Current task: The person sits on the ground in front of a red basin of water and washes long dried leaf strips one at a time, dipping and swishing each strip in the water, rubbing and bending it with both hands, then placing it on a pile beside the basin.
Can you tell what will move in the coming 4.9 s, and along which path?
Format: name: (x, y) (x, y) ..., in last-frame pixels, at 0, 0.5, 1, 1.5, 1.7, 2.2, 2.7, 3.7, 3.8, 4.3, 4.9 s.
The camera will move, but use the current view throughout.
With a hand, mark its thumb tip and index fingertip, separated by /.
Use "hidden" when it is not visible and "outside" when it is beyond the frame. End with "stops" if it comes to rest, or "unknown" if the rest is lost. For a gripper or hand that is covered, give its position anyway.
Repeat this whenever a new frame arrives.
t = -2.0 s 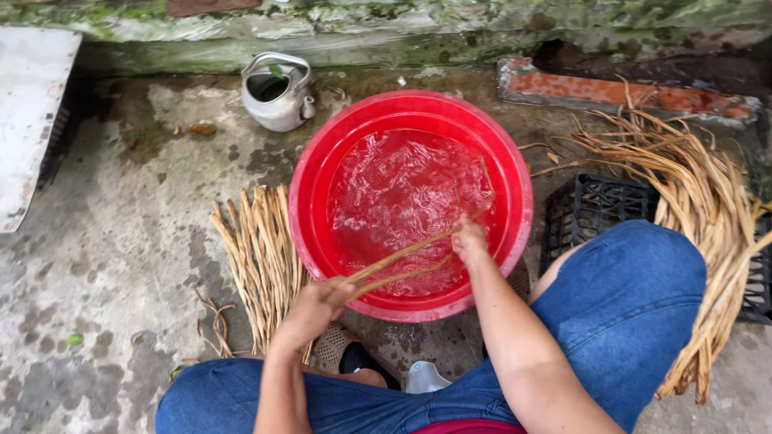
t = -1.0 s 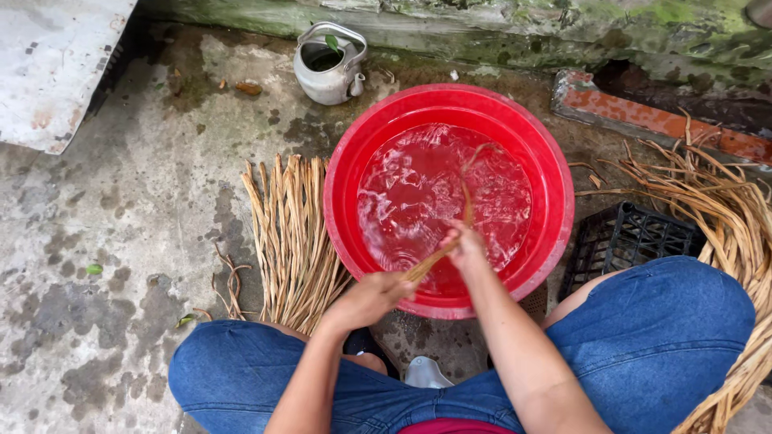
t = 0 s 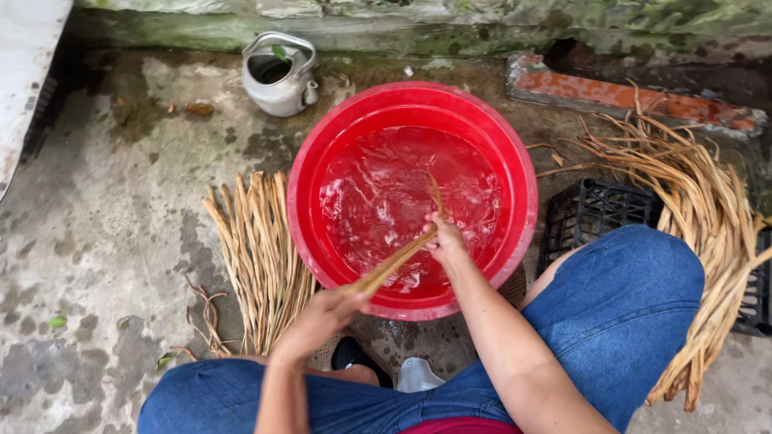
pair of dried tan leaf strips: (407, 253) (357, 229) (393, 257) (390, 237) (375, 261) (356, 226) (402, 202) (421, 257) (414, 253) (421, 266) (421, 273)
left hand: (360, 294)/(366, 315) (301, 287)/(311, 298) (340, 309)/(348, 325) (347, 310)/(352, 321) (294, 311)/(308, 319) (313, 282)/(320, 294) (289, 231)/(270, 213) (414, 277)/(423, 276) (406, 276)/(413, 276) (413, 287)/(415, 282) (410, 292)/(408, 295)
right hand: (432, 206)/(423, 210) (451, 195)/(425, 207) (405, 219)/(397, 223) (387, 216)/(371, 219) (423, 218)/(419, 223) (436, 203)/(472, 177) (385, 232)/(378, 237) (484, 182)/(469, 200) (491, 173)/(483, 184) (443, 195)/(435, 215) (453, 188)/(447, 207)

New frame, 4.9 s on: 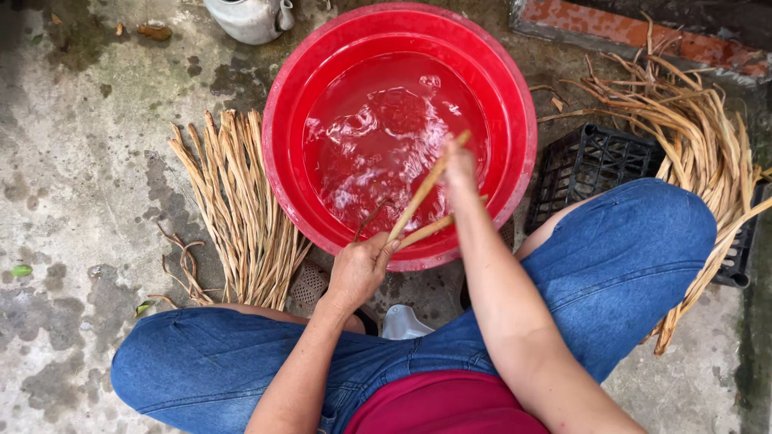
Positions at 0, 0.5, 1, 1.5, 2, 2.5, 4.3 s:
pair of dried tan leaf strips: (408, 222) (348, 198) (373, 182) (394, 178) (386, 169) (359, 182) hidden
left hand: (395, 241)/(394, 244) (350, 201)/(356, 185) (377, 214)/(381, 197) (384, 226)/(389, 236) (381, 203)/(391, 210) (350, 197)/(341, 203) (359, 162)/(365, 158)
right hand: (444, 131)/(437, 152) (484, 113)/(477, 110) (383, 166)/(378, 177) (399, 146)/(386, 142) (372, 167)/(369, 167) (438, 141)/(428, 98) outside

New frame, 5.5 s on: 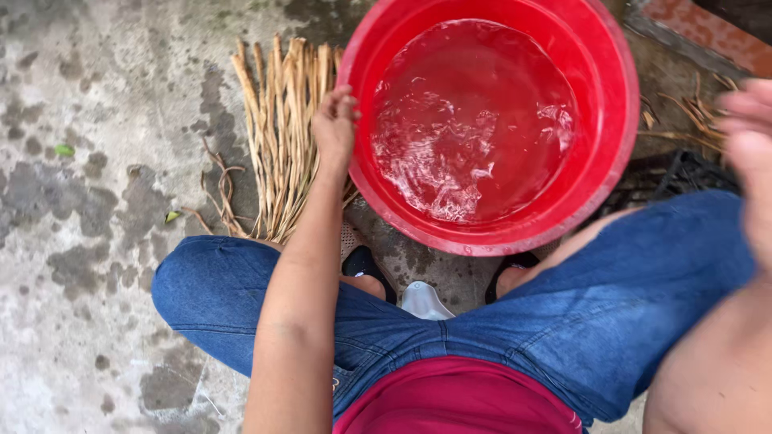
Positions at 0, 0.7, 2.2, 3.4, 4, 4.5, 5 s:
bunch of long dried tan leaf strips: hidden hidden (223, 133) (474, 72) (480, 57) (467, 67) (459, 71)
left hand: (346, 97)/(353, 88) (273, 180)/(260, 180) (238, 144)/(224, 137) (285, 148)/(289, 129) (287, 128)/(276, 101) (428, 183)/(431, 161) (459, 186)/(444, 169)
right hand: (720, 142)/(730, 98) (525, 148)/(524, 121) (537, 178)/(528, 143) (586, 92)/(581, 78) (519, 128)/(556, 123) (464, 150)/(476, 143) (478, 163)/(477, 169)

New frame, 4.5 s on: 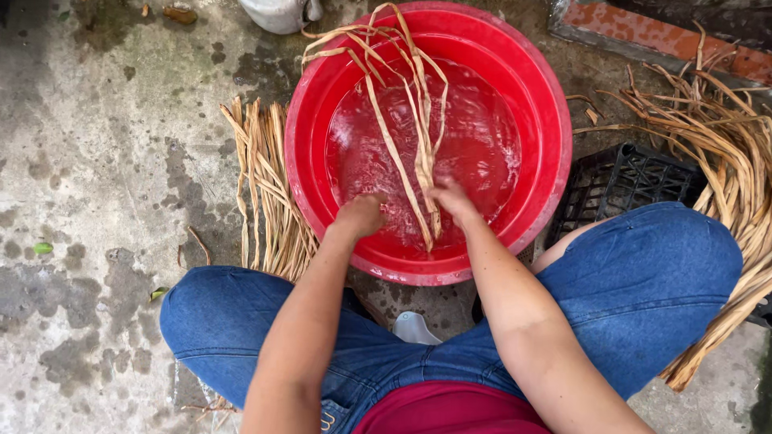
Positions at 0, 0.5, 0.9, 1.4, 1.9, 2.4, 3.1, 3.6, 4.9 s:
bunch of long dried tan leaf strips: (404, 102) (398, 107) (406, 106) (404, 107) (409, 106) (401, 125) (331, 158) (365, 168) (335, 172)
left hand: (388, 217)/(388, 195) (419, 214)/(404, 199) (425, 191)/(425, 202) (405, 176)/(393, 181) (431, 175)/(440, 176) (417, 215)/(417, 209) (315, 232)/(318, 232) (367, 211)/(365, 210) (333, 219)/(339, 224)
right hand: (417, 179)/(430, 169) (434, 188)/(436, 193) (406, 192)/(405, 199) (445, 172)/(447, 177) (418, 176)/(411, 200) (421, 186)/(421, 198) (518, 119)/(506, 129) (430, 171)/(424, 180) (376, 177)/(361, 203)

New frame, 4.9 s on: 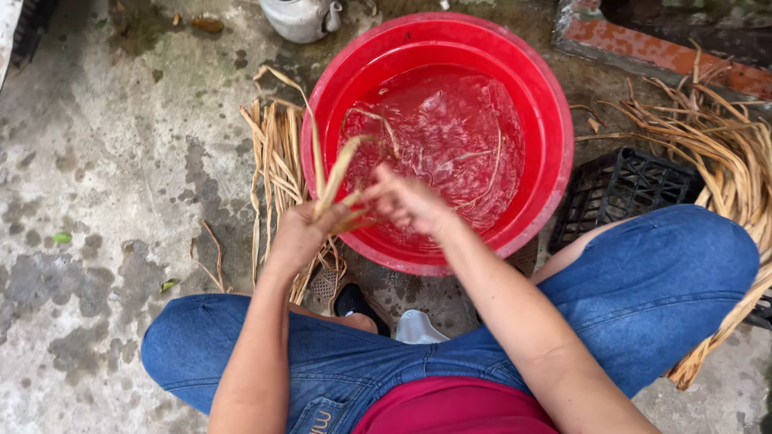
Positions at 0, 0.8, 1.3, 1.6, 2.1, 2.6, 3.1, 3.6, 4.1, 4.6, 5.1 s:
bunch of long dried tan leaf strips: (347, 163) (382, 214) (375, 190) (381, 177) (401, 201) (347, 190) (403, 183) (384, 206) (351, 169) (386, 213) (389, 191)
left hand: (344, 207)/(349, 213) (336, 252)/(339, 247) (312, 228)/(309, 214) (350, 224)/(343, 224) (338, 251)/(343, 242) (276, 234)/(280, 223) (374, 251)/(370, 234) (277, 254)/(281, 234) (328, 232)/(310, 243) (267, 235)/(272, 231) (272, 218)/(274, 214)
right hand: (385, 171)/(371, 196) (476, 154)/(468, 156) (480, 153)/(487, 147) (379, 178)/(376, 204) (436, 157)/(429, 171) (486, 155)/(479, 161) (398, 179)/(392, 193) (480, 167)/(470, 168) (397, 198)/(404, 158) (402, 214)/(400, 219) (465, 205)/(468, 158)

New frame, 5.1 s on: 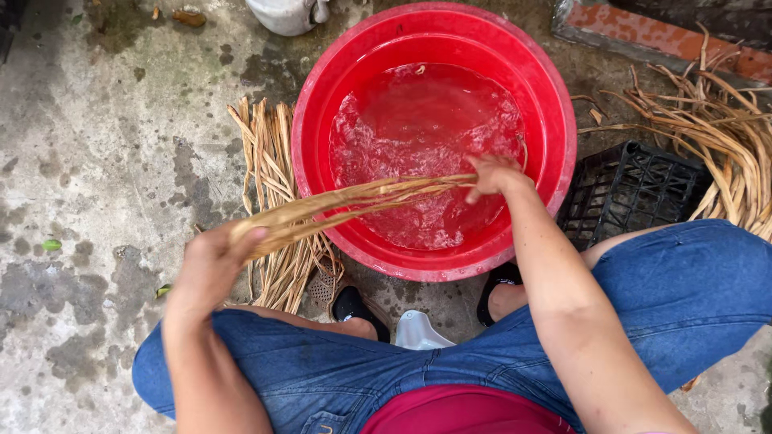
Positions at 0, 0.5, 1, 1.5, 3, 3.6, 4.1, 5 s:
bunch of long dried tan leaf strips: (386, 193) (397, 160) (417, 175) (390, 185) (398, 170) (417, 196) (376, 175) (387, 188)
left hand: (264, 229)/(266, 224) (306, 151)/(284, 137) (403, 184)/(394, 188) (405, 173)/(411, 178) (398, 192)/(406, 187) (408, 213)/(408, 213) (378, 187)/(387, 180) (394, 199)/(394, 190)
right hand: (464, 203)/(466, 153) (397, 172)/(392, 165) (402, 190)/(404, 199) (422, 166)/(414, 189) (412, 153)/(404, 166) (481, 144)/(469, 154) (398, 169)/(393, 185) (400, 178)/(397, 188)

